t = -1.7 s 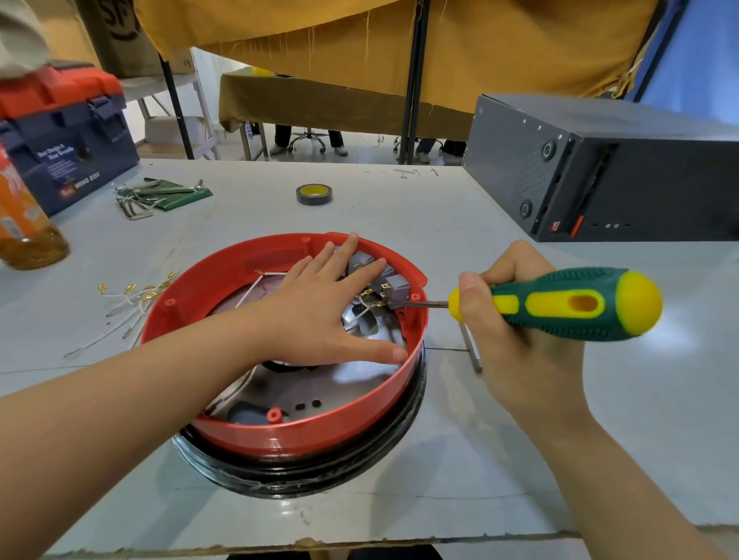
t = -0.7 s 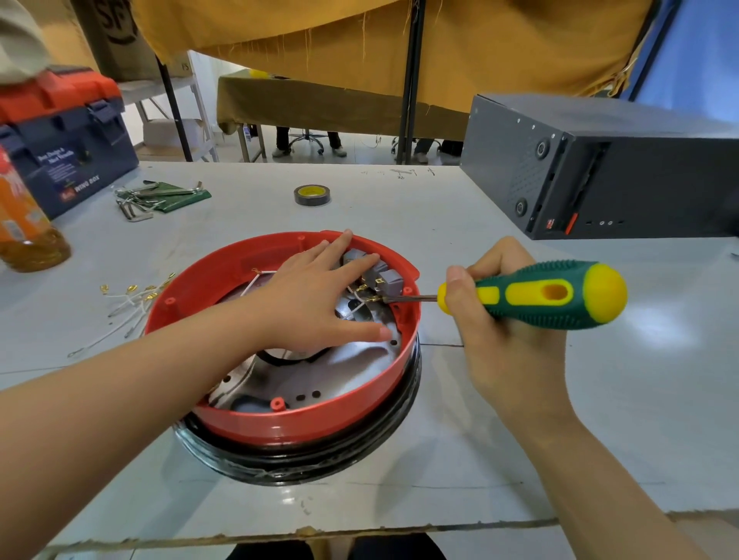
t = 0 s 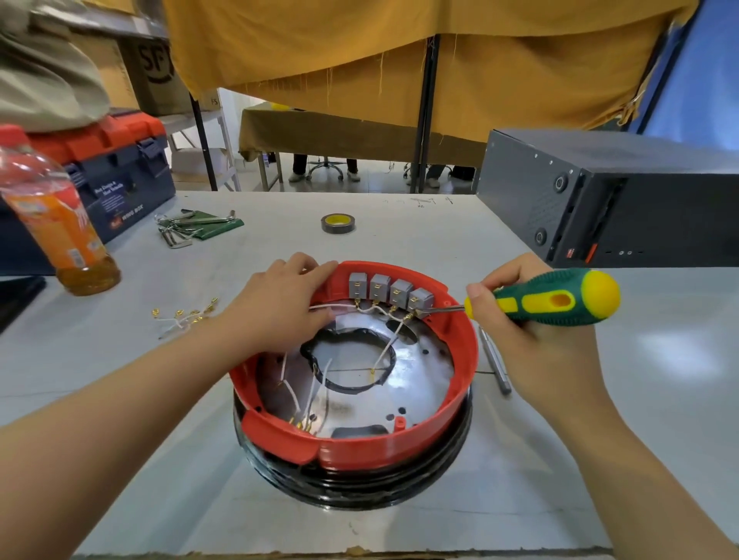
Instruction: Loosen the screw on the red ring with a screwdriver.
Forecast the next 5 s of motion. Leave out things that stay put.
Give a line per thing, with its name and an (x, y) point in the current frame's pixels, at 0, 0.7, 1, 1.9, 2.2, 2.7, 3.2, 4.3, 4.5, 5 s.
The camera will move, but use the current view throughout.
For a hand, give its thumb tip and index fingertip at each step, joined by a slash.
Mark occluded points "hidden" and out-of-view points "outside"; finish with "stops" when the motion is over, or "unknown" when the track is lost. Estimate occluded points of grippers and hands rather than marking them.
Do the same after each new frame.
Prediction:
green and yellow screwdriver: (522, 300) (494, 285) (491, 304) (516, 274) (505, 279) (497, 225) (517, 224) (534, 228) (531, 241) (534, 249)
red ring housing on black round base: (352, 367) (347, 365) (345, 365) (342, 365) (341, 365) (339, 368) (336, 370) (336, 365) stops
left hand: (339, 306)/(341, 252) (393, 317)/(374, 247) (403, 335)/(381, 252) (402, 339)/(385, 255) (403, 329)/(389, 303) (387, 303)/(391, 303) (383, 300)/(389, 301) (396, 302)/(397, 293) (405, 315)/(400, 309) (409, 318)/(404, 313)
right hand: (467, 284)/(485, 301) (442, 274)/(457, 292) (439, 288)/(457, 305) (463, 262)/(483, 286) (451, 267)/(473, 289) (452, 226)/(473, 243) (469, 226)/(493, 242) (479, 226)/(503, 249) (475, 239)/(495, 262) (479, 246)/(503, 271)

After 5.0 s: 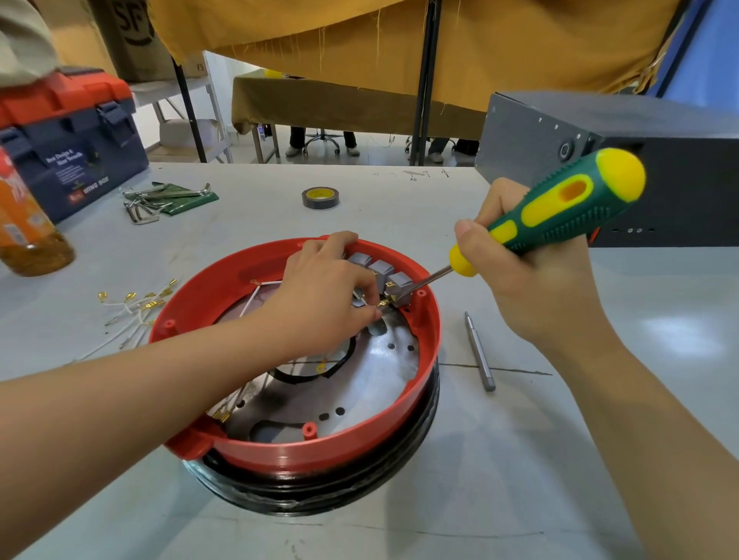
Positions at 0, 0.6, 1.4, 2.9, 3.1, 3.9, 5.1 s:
green and yellow screwdriver: (525, 224) (530, 202) (543, 212) (554, 240) (561, 243) (545, 251) (499, 244)
right hand: (458, 220)/(486, 251) (463, 202)/(491, 228) (482, 206)/(508, 232) (479, 230)/(508, 262) (482, 233)/(507, 267) (467, 237)/(495, 269) (436, 240)/(467, 279)

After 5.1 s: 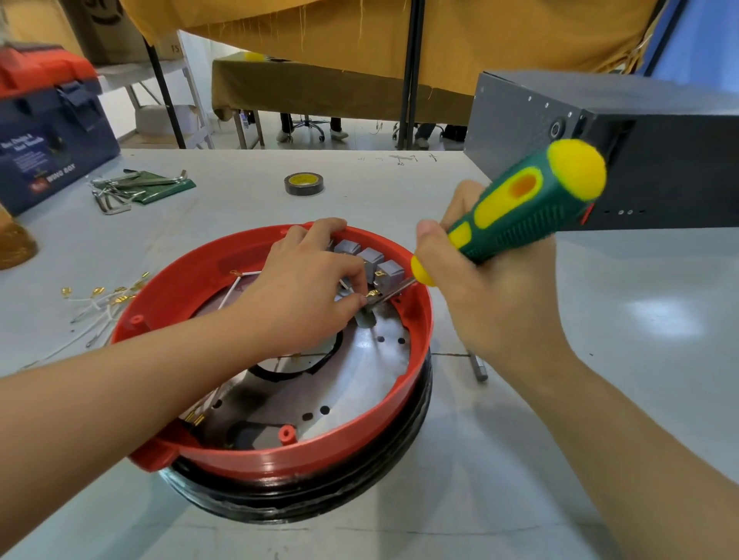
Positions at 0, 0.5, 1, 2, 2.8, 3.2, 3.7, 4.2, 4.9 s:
green and yellow screwdriver: (491, 224) (544, 223) (540, 219) (541, 210) (576, 225) (538, 225) (539, 210) (526, 233) (542, 320)
left hand: (366, 290)/(366, 290) (367, 290)/(367, 290) (367, 288)/(368, 288) (371, 289)/(368, 290) (370, 302)/(371, 296) (362, 316)/(364, 307) (364, 313)/(365, 311) (369, 315)/(370, 315) (372, 317)/(370, 319)
right hand: (423, 221)/(457, 263) (464, 210)/(482, 243) (462, 205)/(488, 241) (463, 193)/(495, 230) (450, 227)/(484, 250) (429, 230)/(459, 262) (440, 229)/(474, 255) (426, 243)/(465, 274) (413, 286)/(402, 305)

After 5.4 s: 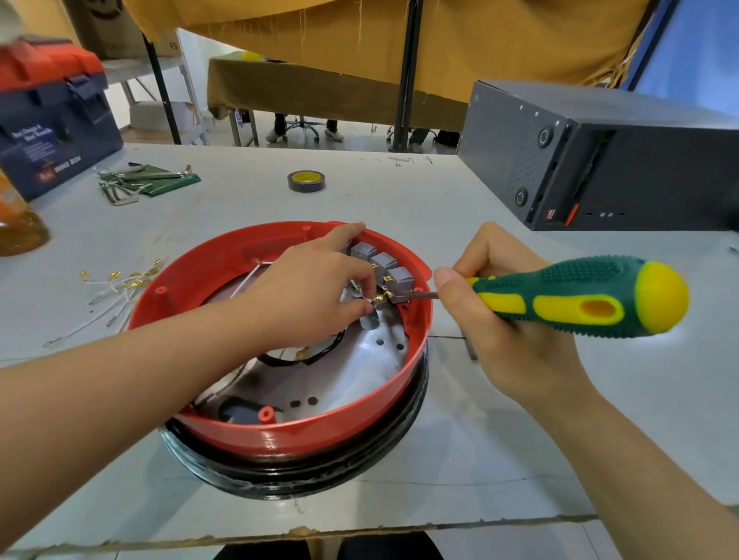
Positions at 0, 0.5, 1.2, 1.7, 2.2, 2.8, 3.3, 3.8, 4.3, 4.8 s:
green and yellow screwdriver: (538, 267) (545, 242) (554, 219) (524, 203) (526, 178) (520, 174) (519, 163) (501, 157) (461, 185) (541, 191)

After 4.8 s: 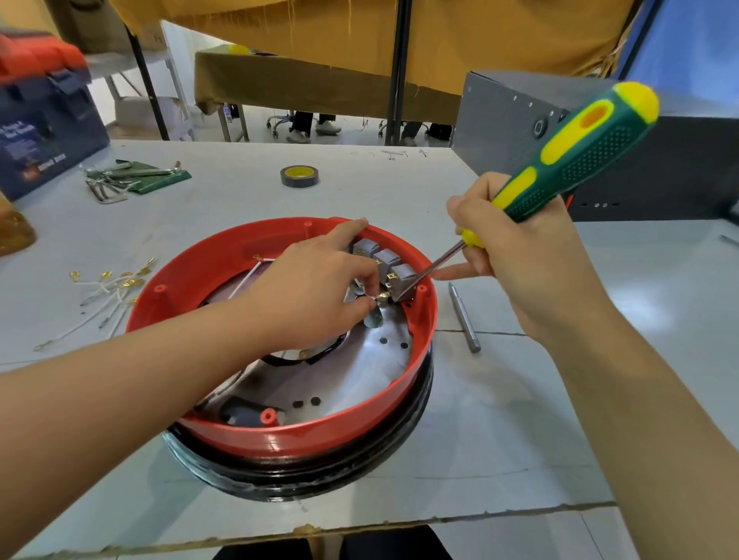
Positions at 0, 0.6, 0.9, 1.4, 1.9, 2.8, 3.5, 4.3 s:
green and yellow screwdriver: (540, 181) (560, 185) (545, 217) (540, 222) (551, 216) (566, 220) (556, 221) (546, 225)
right hand: (447, 201)/(470, 227) (448, 216)/(475, 239) (436, 239)/(457, 260) (430, 246)/(456, 266) (447, 237)/(471, 267) (453, 239)/(476, 268) (450, 240)/(478, 269) (446, 242)/(472, 272)

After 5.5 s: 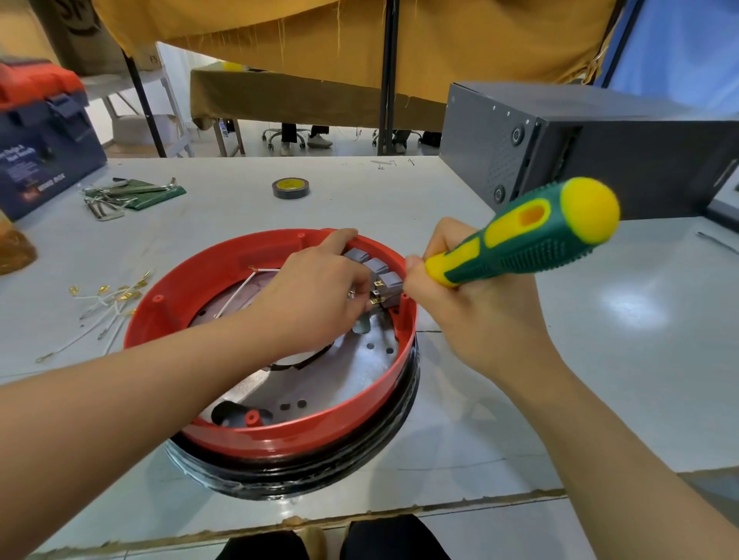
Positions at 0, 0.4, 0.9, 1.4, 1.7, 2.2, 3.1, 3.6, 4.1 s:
green and yellow screwdriver: (494, 247) (501, 230) (512, 234) (507, 232) (517, 234) (512, 244) (509, 225) (489, 245) (518, 219)
right hand: (410, 259)/(443, 280) (412, 253)/(450, 272) (429, 232)/(454, 271) (437, 233)/(457, 278) (442, 226)/(459, 282) (435, 236)/(451, 277) (429, 234)/(454, 269) (408, 245)/(443, 281) (430, 235)/(455, 268)

